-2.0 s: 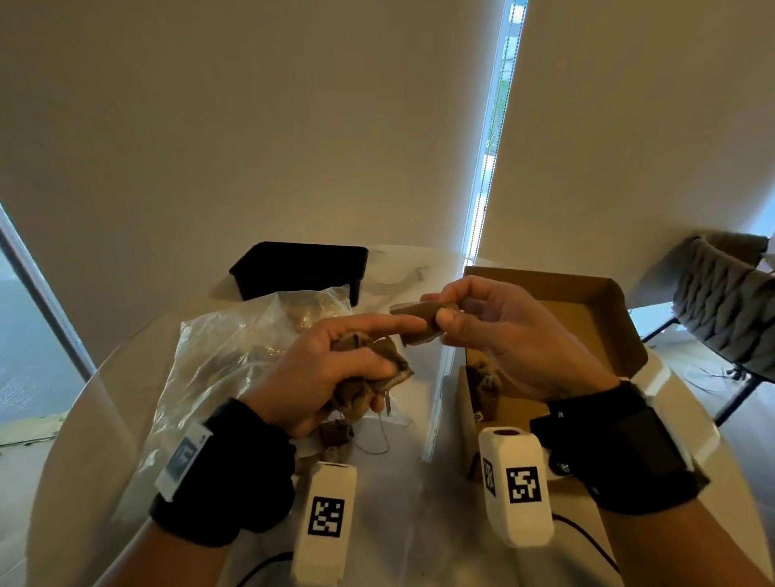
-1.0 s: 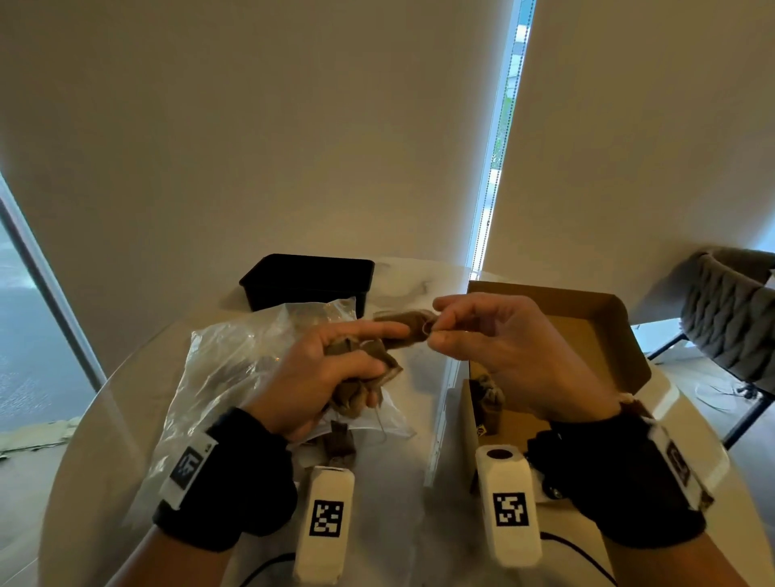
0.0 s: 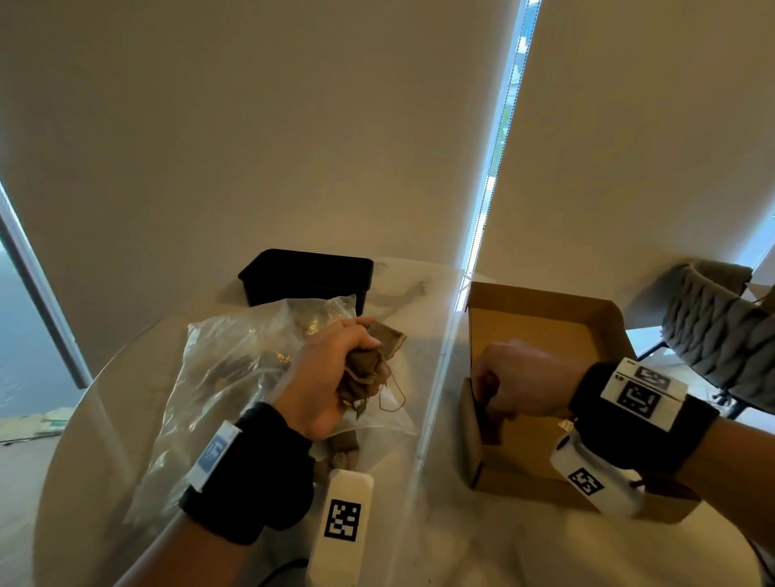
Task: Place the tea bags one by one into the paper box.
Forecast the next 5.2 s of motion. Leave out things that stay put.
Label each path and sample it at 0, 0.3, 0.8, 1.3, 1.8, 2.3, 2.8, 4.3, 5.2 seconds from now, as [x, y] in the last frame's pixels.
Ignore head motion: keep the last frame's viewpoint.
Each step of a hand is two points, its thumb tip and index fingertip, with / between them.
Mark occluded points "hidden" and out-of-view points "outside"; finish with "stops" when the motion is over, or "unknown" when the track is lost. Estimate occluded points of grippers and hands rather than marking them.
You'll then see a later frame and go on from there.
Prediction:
brown tea bag: [385, 338] [390, 338] [400, 338] [411, 347] [449, 308] [379, 338] [434, 365] hidden hidden
brown tea bag: hidden hidden hidden hidden hidden hidden hidden [366, 341] [333, 323]
handful of brown tea bags: [363, 373] [364, 373] [370, 374] [376, 377] [342, 365] [342, 373] [344, 376] [334, 367] [308, 361]
left hand: [371, 341]/[385, 328] [380, 340]/[386, 325] [391, 343]/[394, 329] [405, 353]/[403, 336] [365, 333]/[370, 324] [368, 325]/[377, 339] [368, 328]/[373, 338] [365, 343]/[366, 331] [330, 317]/[325, 308]
right hand: [483, 409]/[474, 400] [483, 388]/[502, 377] [526, 446]/[476, 430] [424, 351]/[416, 336] [455, 295]/[441, 286] [416, 342]/[405, 334] [446, 345]/[442, 338] [518, 449]/[461, 434] [467, 365]/[453, 380]

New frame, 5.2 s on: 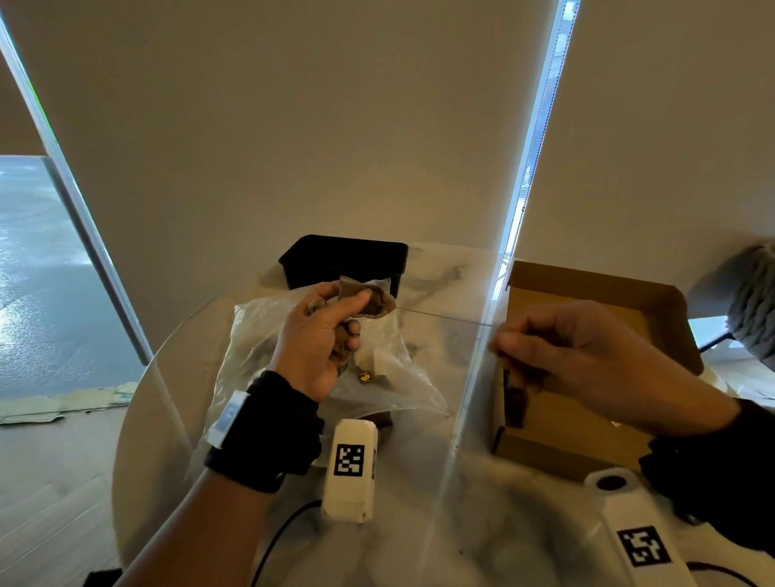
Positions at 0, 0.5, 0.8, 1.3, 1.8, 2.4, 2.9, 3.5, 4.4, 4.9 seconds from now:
brown tea bag: [368, 299] [404, 314] [477, 325] [516, 411] [517, 409] hidden hidden hidden hidden hidden
brown tea bag: hidden hidden hidden hidden hidden [381, 332] [419, 339] [460, 295] [365, 283] [361, 271]
handful of brown tea bags: [344, 338] [377, 345] [379, 351] [369, 333] [372, 332] [364, 330] [383, 332] [348, 325] [331, 314] [318, 300]
left hand: [365, 295]/[360, 287] [419, 325]/[403, 313] [415, 325]/[408, 305] [382, 345]/[387, 298] [382, 317]/[379, 301] [380, 317]/[393, 303] [415, 347]/[411, 292] [382, 298]/[388, 305] [352, 284]/[357, 287] [345, 279]/[345, 262]
right hand: [502, 341]/[487, 356] [424, 300]/[425, 301] [482, 299]/[477, 306] [503, 395]/[500, 392] [543, 405]/[539, 413] [536, 428]/[495, 419] [415, 315]/[415, 313] [483, 284]/[466, 283] [506, 333]/[471, 306] [500, 315]/[491, 319]

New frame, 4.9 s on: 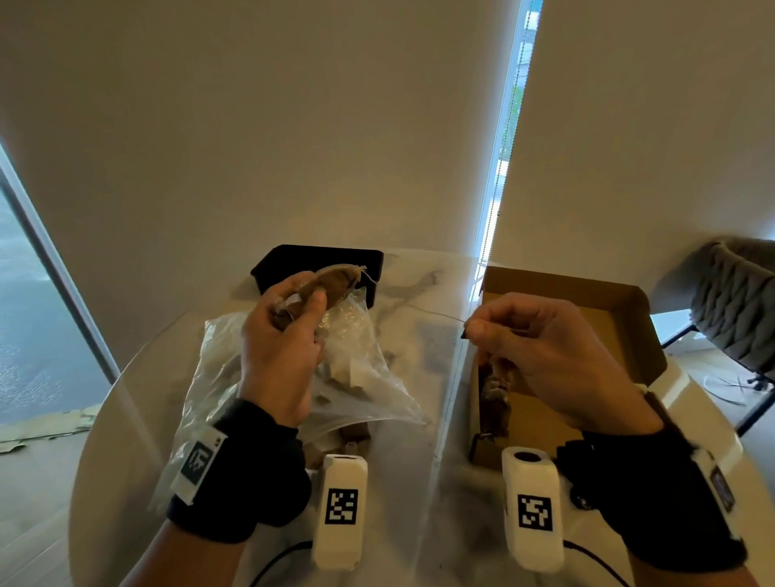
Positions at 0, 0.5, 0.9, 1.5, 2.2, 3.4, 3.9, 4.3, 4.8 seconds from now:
brown tea bag: [329, 286] [407, 326] [508, 407] [495, 421] hidden hidden hidden hidden hidden
handful of brown tea bags: [288, 315] [360, 337] [366, 361] hidden hidden hidden hidden hidden hidden
brown tea bag: hidden hidden hidden [354, 331] [302, 284] [501, 421] [495, 425] hidden hidden
brown tea bag: hidden hidden hidden hidden hidden [250, 486] [370, 456] [399, 374] [424, 448]
left hand: [315, 293]/[314, 275] [397, 330]/[408, 319] [373, 335]/[378, 305] [371, 304]/[385, 290] [320, 298]/[344, 262] [237, 381]/[217, 414] [357, 362]/[333, 405] [363, 293]/[407, 321] [419, 302]/[452, 290]
right hand: [470, 325]/[461, 329] [427, 324]/[422, 316] [506, 389]/[503, 384] [451, 360]/[457, 347] [417, 344]/[401, 345] [500, 414]/[492, 407] [489, 425]/[494, 415] [501, 418]/[521, 444] [422, 384]/[419, 367]

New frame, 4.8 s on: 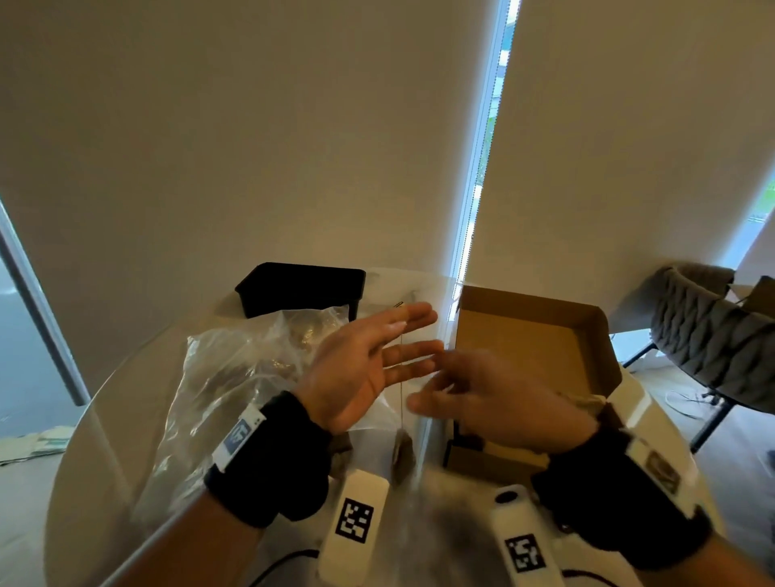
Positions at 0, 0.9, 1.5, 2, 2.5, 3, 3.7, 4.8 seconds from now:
brown tea bag: [403, 454] [369, 354] [344, 343] [442, 364] [485, 428] [501, 392] [482, 378] hidden
clear plastic bag: [252, 385] [252, 385] [252, 385] [252, 385] [277, 401] [289, 406] [286, 407] [277, 411]
left hand: [399, 318]/[429, 308] [377, 358]/[389, 345] [358, 339]/[342, 317] [310, 476]/[322, 457] [280, 447]/[302, 401] [246, 393]/[292, 342] [230, 420]/[288, 334] [230, 421]/[266, 314]
right hand: [402, 393]/[399, 378] [445, 250]/[421, 265] [378, 322]/[366, 315] [446, 356]/[440, 331] [485, 423]/[484, 414] [508, 376]/[503, 372] [494, 380]/[483, 378] [424, 406]/[416, 418]

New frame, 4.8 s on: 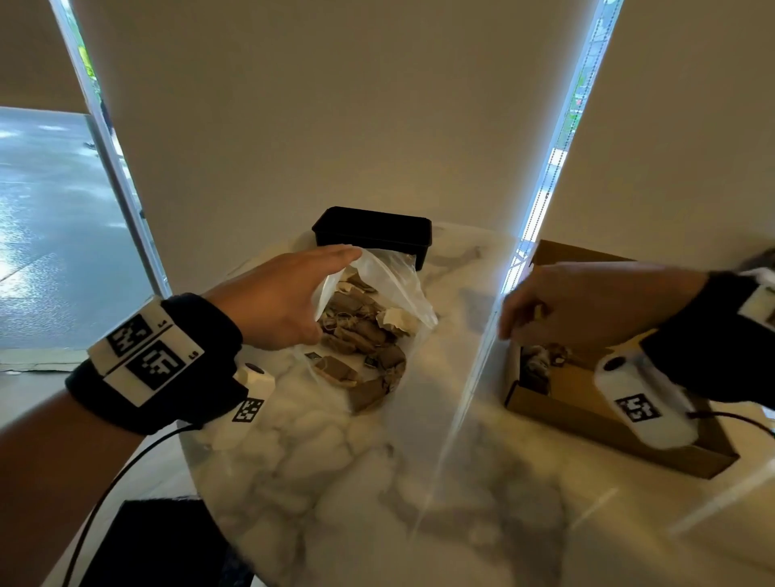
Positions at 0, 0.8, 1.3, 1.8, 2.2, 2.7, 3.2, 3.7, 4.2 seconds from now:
clear plastic bag: [366, 327] [357, 318] [354, 321] [356, 322] [353, 320] [342, 327] [365, 303] stops
tangled clump of brown tea bags: hidden hidden hidden hidden [352, 344] [406, 308] [479, 228] [497, 185] [547, 256]
small bunch of brown tea bags: hidden hidden hidden hidden hidden [379, 344] [409, 345] [421, 346] [376, 291]
left hand: [321, 332]/[356, 241] [337, 336]/[375, 254] [338, 339]/[369, 259] [331, 339]/[369, 261] [326, 343]/[361, 265] [327, 349]/[362, 283] [400, 269]/[422, 270] [459, 339]/[465, 299] [388, 288]/[409, 271]
right hand: [504, 339]/[494, 349] [358, 382]/[324, 341] [358, 386]/[326, 368] [348, 378]/[335, 369] [347, 378]/[351, 375] [414, 325]/[389, 306] [483, 256]/[471, 228] [505, 213]/[491, 174] [586, 296]/[547, 249]

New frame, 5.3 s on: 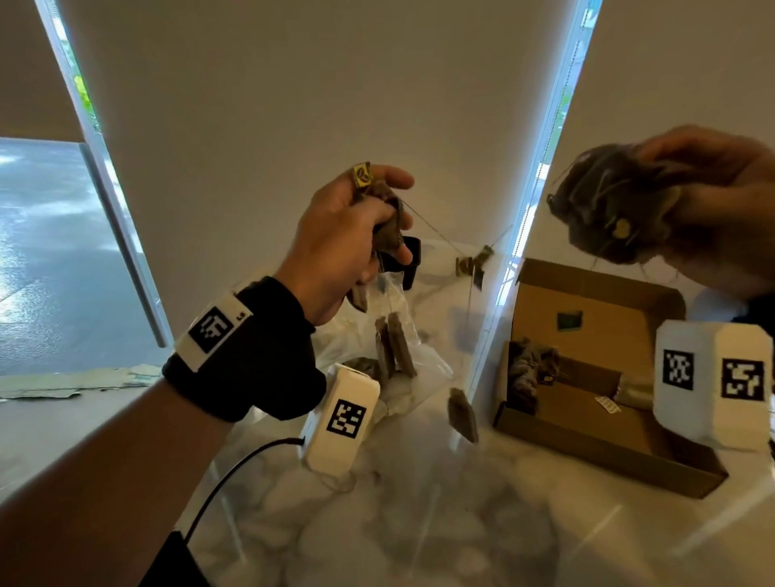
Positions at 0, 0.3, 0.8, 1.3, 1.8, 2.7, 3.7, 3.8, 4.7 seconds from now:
tangled clump of brown tea bags: [612, 203] [624, 163] [581, 145] [485, 280] [458, 337] [426, 351] [411, 334] [417, 338] [428, 340]
small bunch of brown tea bags: [381, 224] [393, 280] [468, 340] [460, 334] hidden hidden hidden hidden hidden
brown tea bag: [463, 415] [438, 399] [517, 457] stops
brown tea bag: hidden hidden hidden hidden [484, 291] [498, 319] [474, 301] stops
left hand: [377, 210]/[411, 187] [403, 269]/[436, 254] [508, 354]/[502, 364] [445, 242]/[497, 283] [493, 303]/[503, 307] [463, 339]/[491, 311] [445, 325]/[475, 293] [455, 326]/[481, 294] [460, 325]/[481, 294]
right hand: [678, 193]/[643, 151] [673, 151]/[675, 105] [623, 134]/[619, 91] [490, 279]/[477, 256] [496, 287]/[484, 284] [492, 345]/[470, 296] [548, 314]/[559, 309] [528, 314]/[528, 291] [496, 301]/[496, 302]

